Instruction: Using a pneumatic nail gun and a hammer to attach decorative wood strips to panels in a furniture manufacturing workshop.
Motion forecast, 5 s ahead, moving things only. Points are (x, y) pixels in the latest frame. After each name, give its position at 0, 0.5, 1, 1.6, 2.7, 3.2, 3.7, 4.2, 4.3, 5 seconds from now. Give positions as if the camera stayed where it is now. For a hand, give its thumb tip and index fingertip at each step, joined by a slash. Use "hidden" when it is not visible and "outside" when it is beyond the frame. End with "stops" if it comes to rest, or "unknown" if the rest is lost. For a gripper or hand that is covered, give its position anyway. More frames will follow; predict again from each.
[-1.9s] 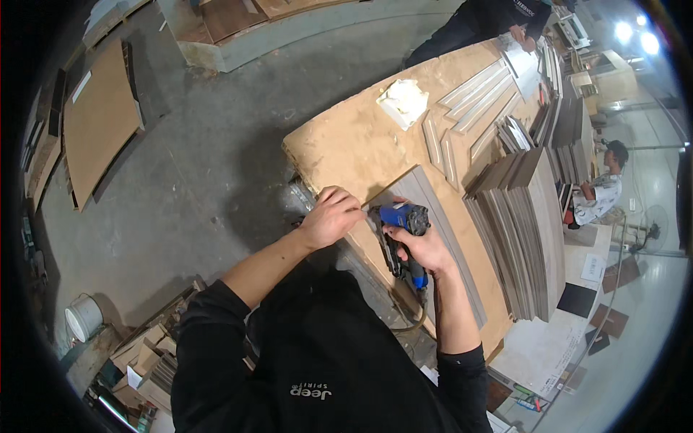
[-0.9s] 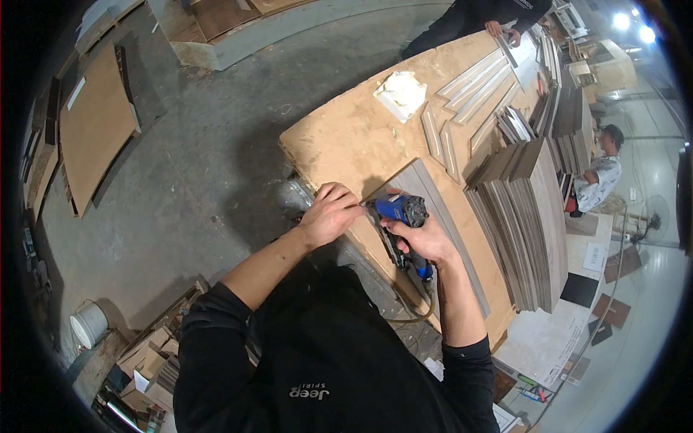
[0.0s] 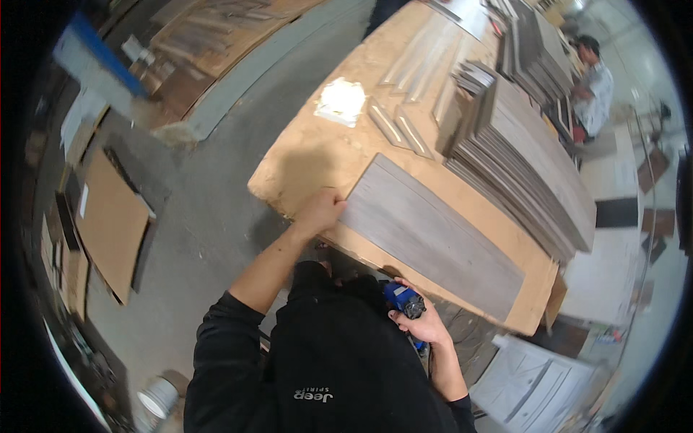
blue pneumatic nail gun: (407, 309) (415, 306) (421, 220) (403, 178) (412, 181) (417, 234) hidden hidden hidden hidden
gray wood panel with trim: (431, 235) (432, 240) (438, 250) (448, 263) (430, 245) stops
left hand: (344, 203)/(341, 201) (361, 179)/(355, 173) (380, 167)/(381, 161) (379, 163)/(376, 161) (379, 171)/(379, 159) (379, 251)/(395, 226) (384, 215)/(381, 193) (393, 218)/(389, 198) (394, 218)/(389, 198) (400, 238)/(401, 213)
right hand: (390, 314)/(396, 280) (402, 307)/(415, 277) (409, 221)/(422, 194) (388, 174)/(396, 160) (397, 178)/(407, 160) (408, 238)/(408, 232) (369, 223)/(367, 215) (376, 226)/(375, 222) (376, 226)/(375, 223) (417, 253)/(416, 247)

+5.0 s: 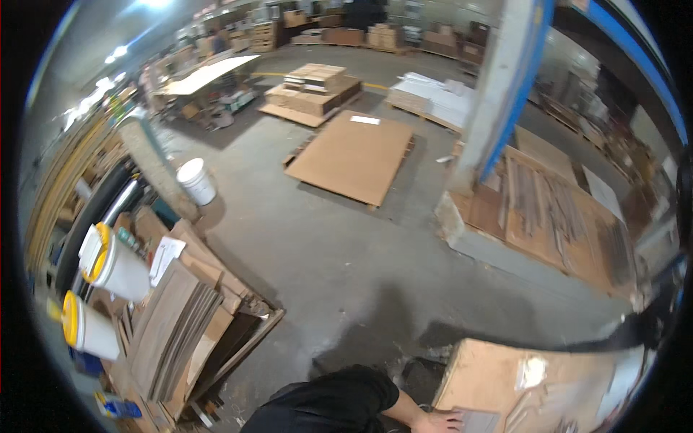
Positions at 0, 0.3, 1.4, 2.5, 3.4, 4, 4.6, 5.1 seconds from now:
blue pneumatic nail gun: hidden outside hidden hidden hidden hidden outside (481, 425)
left hand: outside outside outside outside outside outside (426, 426)/(452, 421) (432, 430)/(450, 422)

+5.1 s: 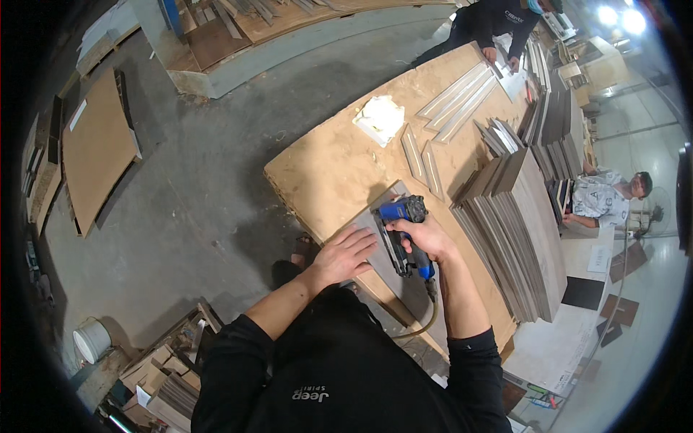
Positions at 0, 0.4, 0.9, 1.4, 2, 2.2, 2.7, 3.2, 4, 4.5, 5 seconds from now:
blue pneumatic nail gun: (403, 227) (410, 239) (414, 305) (408, 297) (433, 344) (433, 345) (445, 362) (447, 363) (469, 344) (462, 262) (460, 254)
left hand: (370, 265)/(374, 244) (369, 268)/(375, 247) (355, 259)/(377, 246) (355, 261)/(377, 247) (392, 303)/(412, 294) (395, 304)/(412, 294) (395, 302)/(413, 293) (395, 303)/(412, 293) (416, 232)/(423, 220) (425, 232)/(425, 223) (423, 231)/(422, 225)
right hand: (392, 223)/(392, 215) (397, 238)/(399, 217) (396, 311)/(407, 281) (388, 304)/(402, 273) (420, 342)/(434, 324) (417, 341)/(431, 325) (439, 359)/(450, 346) (438, 359)/(450, 347) (468, 338)/(475, 333) (445, 262)/(446, 253) (441, 255)/(445, 245)

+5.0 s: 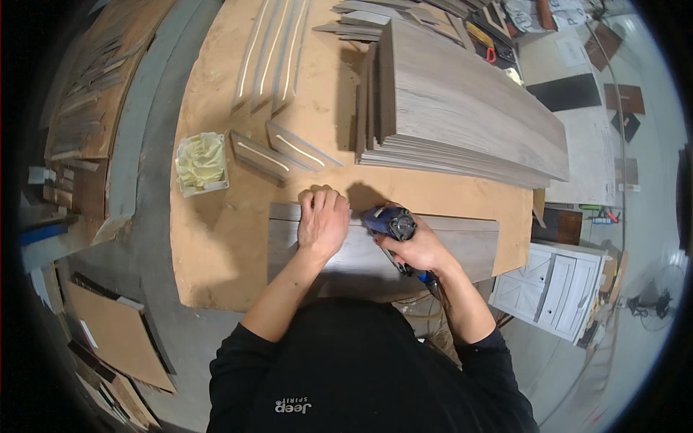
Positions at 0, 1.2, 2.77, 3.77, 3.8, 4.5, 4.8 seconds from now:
blue pneumatic nail gun: (394, 233) (471, 246) (489, 294) (519, 228) stops
gray wood panel with trim: (377, 255) (377, 255) (399, 245) (412, 248) (412, 251) (394, 254) (404, 261)
left hand: (348, 209)/(343, 203) (379, 216)/(375, 209) (296, 223)/(290, 203) (216, 235)/(221, 236) (207, 243)/(216, 239) (226, 265)/(234, 273) (227, 267)/(232, 271)
right hand: (377, 241)/(381, 211) (463, 238)/(461, 235) (482, 297)/(490, 273) (502, 242)/(502, 239) (509, 245)/(507, 242) (527, 245)/(521, 246) (528, 250)/(523, 250)

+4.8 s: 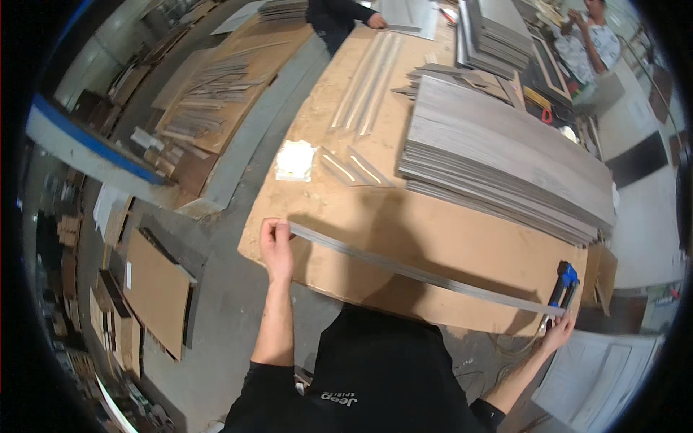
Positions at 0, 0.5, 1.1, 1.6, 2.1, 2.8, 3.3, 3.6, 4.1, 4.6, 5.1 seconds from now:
gray wood panel with trim: (428, 277) (464, 284) (490, 289) (497, 295) (491, 294) (498, 287) (443, 280) (435, 277) (427, 276) (427, 278) (461, 280)
orange and black claw hammer: hidden hidden (589, 226) (589, 226) (591, 221) (601, 226) (574, 287) (562, 270) (553, 267) stops
left hand: (284, 219)/(286, 225) (268, 204)/(263, 195) (475, 294)/(478, 279) (478, 297)/(479, 283) (478, 297)/(480, 282) (491, 299)/(503, 283) (460, 320)/(475, 306) (389, 263)/(390, 244) (306, 231)/(292, 231) (262, 226)/(262, 234) (247, 216)/(253, 223)
right hand: (570, 311)/(565, 312) (560, 306)/(553, 308) (523, 308)/(526, 302) (511, 309)/(517, 303) (584, 235)/(585, 235) (598, 240)/(595, 243) (558, 313)/(559, 308) (562, 298)/(572, 289) (529, 268)/(534, 266) (557, 296)/(555, 297) (555, 300)/(553, 293)

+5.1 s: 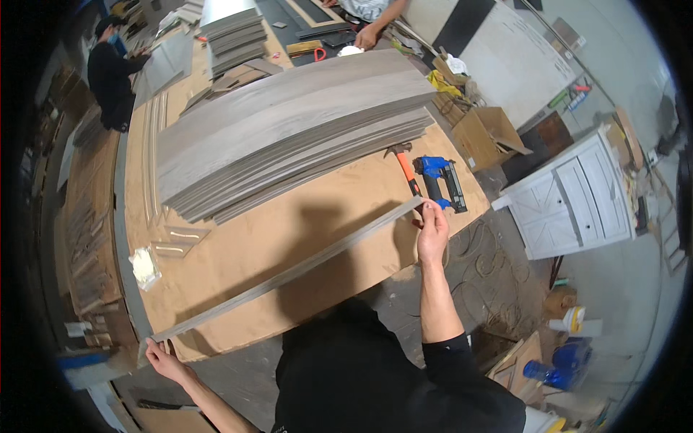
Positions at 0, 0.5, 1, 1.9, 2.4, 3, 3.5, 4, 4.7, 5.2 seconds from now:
gray wood panel with trim: (298, 270) (277, 278) (276, 278) (319, 230) (259, 304) (267, 297) (257, 287) (255, 283) (315, 273) (322, 265)
orange and black claw hammer: (407, 171) (407, 171) (407, 171) (407, 171) (407, 171) (407, 171) (407, 171) (401, 173) (415, 266) (423, 266)
left hand: (145, 339)/(155, 340) (155, 337)/(159, 334) (180, 332)/(195, 326) (192, 347)/(203, 335) (171, 351)/(169, 342) (172, 324)/(179, 332) (250, 297)/(228, 292) (253, 290)/(229, 290) (299, 254)/(293, 235) (365, 287)/(376, 258)
right hand: (427, 203)/(420, 198) (429, 195)/(427, 192) (444, 178)/(436, 177) (443, 175)/(433, 189) (448, 189)/(435, 187) (354, 260)/(347, 245) (364, 259)/(361, 249) (398, 192)/(401, 175) (415, 279)/(409, 275) (424, 277)/(417, 276)

